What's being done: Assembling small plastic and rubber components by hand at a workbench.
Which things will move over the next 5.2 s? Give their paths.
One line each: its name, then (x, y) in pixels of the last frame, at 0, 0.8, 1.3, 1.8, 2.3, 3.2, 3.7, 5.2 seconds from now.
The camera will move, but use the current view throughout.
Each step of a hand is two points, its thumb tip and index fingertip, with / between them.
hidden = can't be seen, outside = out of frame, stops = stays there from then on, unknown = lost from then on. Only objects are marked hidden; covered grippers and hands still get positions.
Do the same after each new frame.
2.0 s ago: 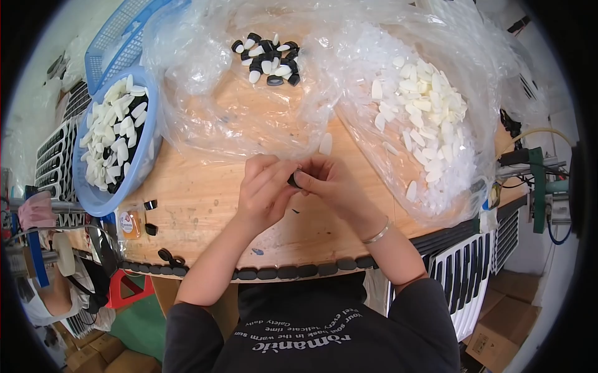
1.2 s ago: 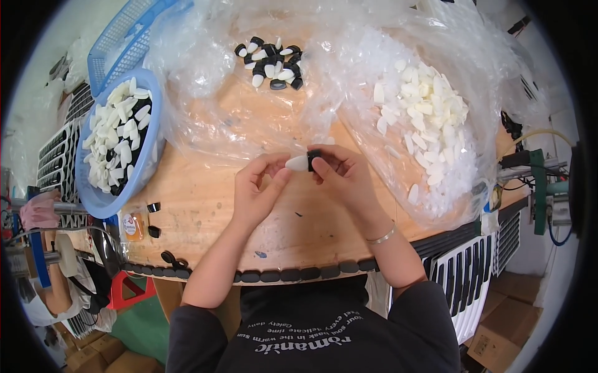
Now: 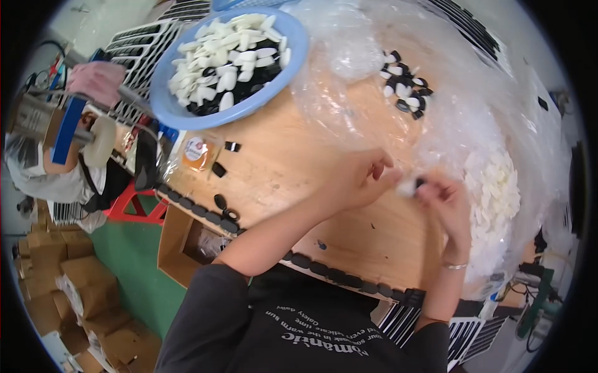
black oval rubber sleeve: (233, 146) (271, 155) (298, 162) (397, 195) (399, 187) (402, 186) (402, 188) (405, 190)
left hand: (393, 175)/(388, 174) (236, 149)/(226, 145) (289, 169)/(299, 153) (384, 199)/(397, 185) (386, 191)/(399, 178) (389, 193)/(400, 177) (387, 193)/(400, 178) (389, 201)/(403, 182)
right hand: (421, 191)/(418, 178) (397, 205)/(396, 190) (442, 191)/(443, 182) (451, 149)/(448, 145) (463, 165)/(464, 162) (420, 198)/(424, 196) (476, 206)/(480, 210) (401, 203)/(407, 191)

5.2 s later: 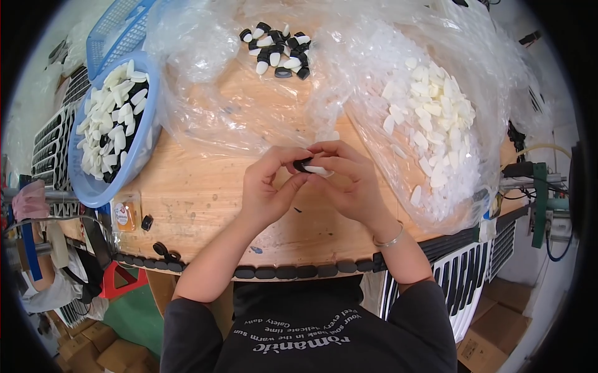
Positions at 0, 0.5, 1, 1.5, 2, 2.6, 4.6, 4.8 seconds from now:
black oval rubber sleeve: (302, 165) (309, 155) (320, 151) (311, 159) (308, 166) (312, 166) (342, 153) (341, 155)
translucent white plastic tip: (317, 170) (325, 157) (314, 154) (318, 158) (317, 165) (319, 164) hidden hidden
left hand: (303, 178)/(305, 154) (299, 167)/(301, 158) (293, 164)/(294, 161) (298, 167)/(299, 164) (300, 171)/(303, 164) (297, 174)/(301, 168) (328, 170)/(324, 166) (331, 168)/(327, 164)
right hand: (312, 176)/(310, 162) (317, 162)/(308, 148) (319, 162)/(325, 140) (315, 172)/(336, 140) (315, 178)/(325, 163) (315, 179)/(322, 161) (347, 161)/(346, 152) (348, 162)/(346, 152)

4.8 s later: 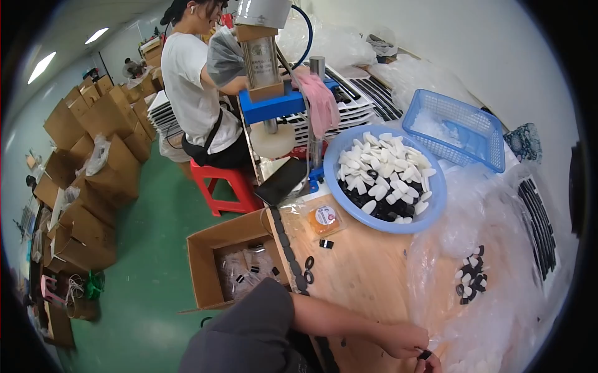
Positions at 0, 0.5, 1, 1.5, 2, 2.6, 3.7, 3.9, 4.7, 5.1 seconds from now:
black oval rubber sleeve: (424, 355) (423, 357) (420, 354) (420, 352) (415, 352) (418, 344) (419, 346) (415, 350) (419, 349) (414, 351)
left hand: (415, 355)/(415, 352) (412, 356)/(412, 352) (411, 354)/(410, 350) (410, 352)/(414, 349) (407, 349)/(412, 351) (407, 341)/(406, 345) stops

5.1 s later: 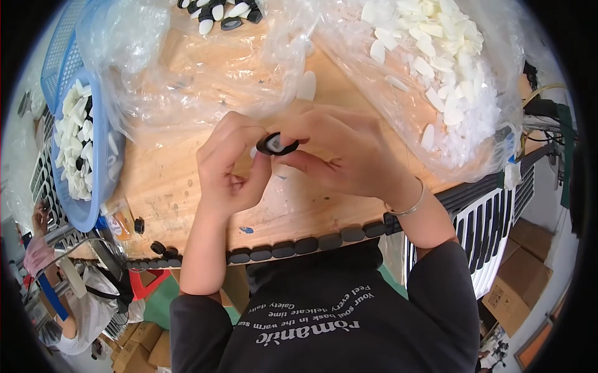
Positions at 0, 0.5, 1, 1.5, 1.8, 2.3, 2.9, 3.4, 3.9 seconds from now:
black oval rubber sleeve: (277, 145) (264, 127) (210, 121) (220, 109) (232, 118) (258, 140) (234, 131) (257, 133) (260, 132)
translucent white plastic tip: (275, 145) (265, 127) (210, 121) (220, 109) (232, 118) (258, 140) hidden hidden hidden
left hand: (259, 146)/(268, 137) (269, 134)/(252, 106) (228, 127)/(202, 101) (238, 123)/(213, 93) (245, 127)/(214, 96) (276, 144)/(242, 123) (251, 139)/(219, 119) (266, 139)/(238, 111) (269, 134)/(244, 110)
right hand: (283, 157)/(285, 140) (272, 146)/(279, 135) (411, 68)/(416, 48) (427, 79)/(426, 78) (433, 67)/(439, 55) (260, 122)/(264, 113) (252, 147)/(243, 137) (257, 141)/(247, 122) (255, 132)/(252, 123)

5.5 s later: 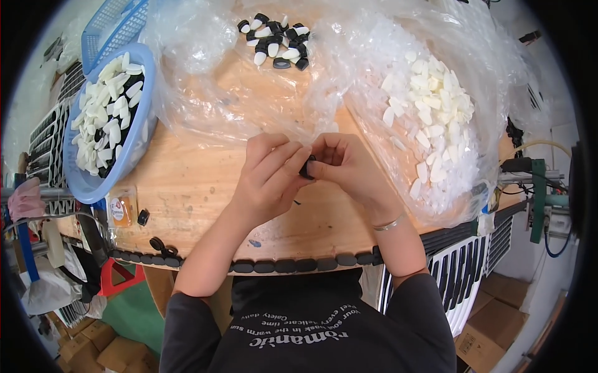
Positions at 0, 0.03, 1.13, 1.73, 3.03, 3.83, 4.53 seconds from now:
black oval rubber sleeve: (307, 168) (308, 166) (317, 143) hidden hidden hidden hidden
black oval rubber sleeve: (143, 217) (143, 217) (143, 217) (187, 198) (305, 148) (312, 149) (313, 151)
left hand: (309, 177)/(309, 148) (309, 176)/(308, 146) (253, 177)/(242, 160) (187, 200)/(190, 185) (304, 161)/(297, 139) (297, 159)/(297, 150) (297, 154)/(301, 149)
right hand: (305, 165)/(301, 156) (304, 163)/(300, 154) (321, 127)/(313, 120) (394, 123)/(391, 116) (313, 159)/(309, 149) (310, 164)/(305, 148) (309, 165)/(329, 124)

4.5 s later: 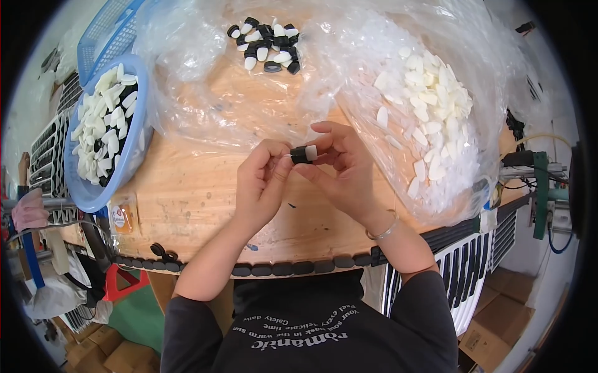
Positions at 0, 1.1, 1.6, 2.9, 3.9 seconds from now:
black oval rubber sleeve: (299, 155) (305, 160) (306, 162) (306, 165) (302, 158)
translucent white plastic tip: (309, 153) (299, 160) (300, 162) (300, 166) (292, 158)
left hand: (287, 158)/(290, 153) (290, 173)/(291, 147) (286, 167)/(295, 152) (290, 166)/(292, 157) (289, 167)/(285, 141)
right hand: (299, 168)/(317, 126) (305, 173)/(309, 162) (305, 178)/(309, 163) (307, 176)/(310, 166) (298, 174)/(300, 164)

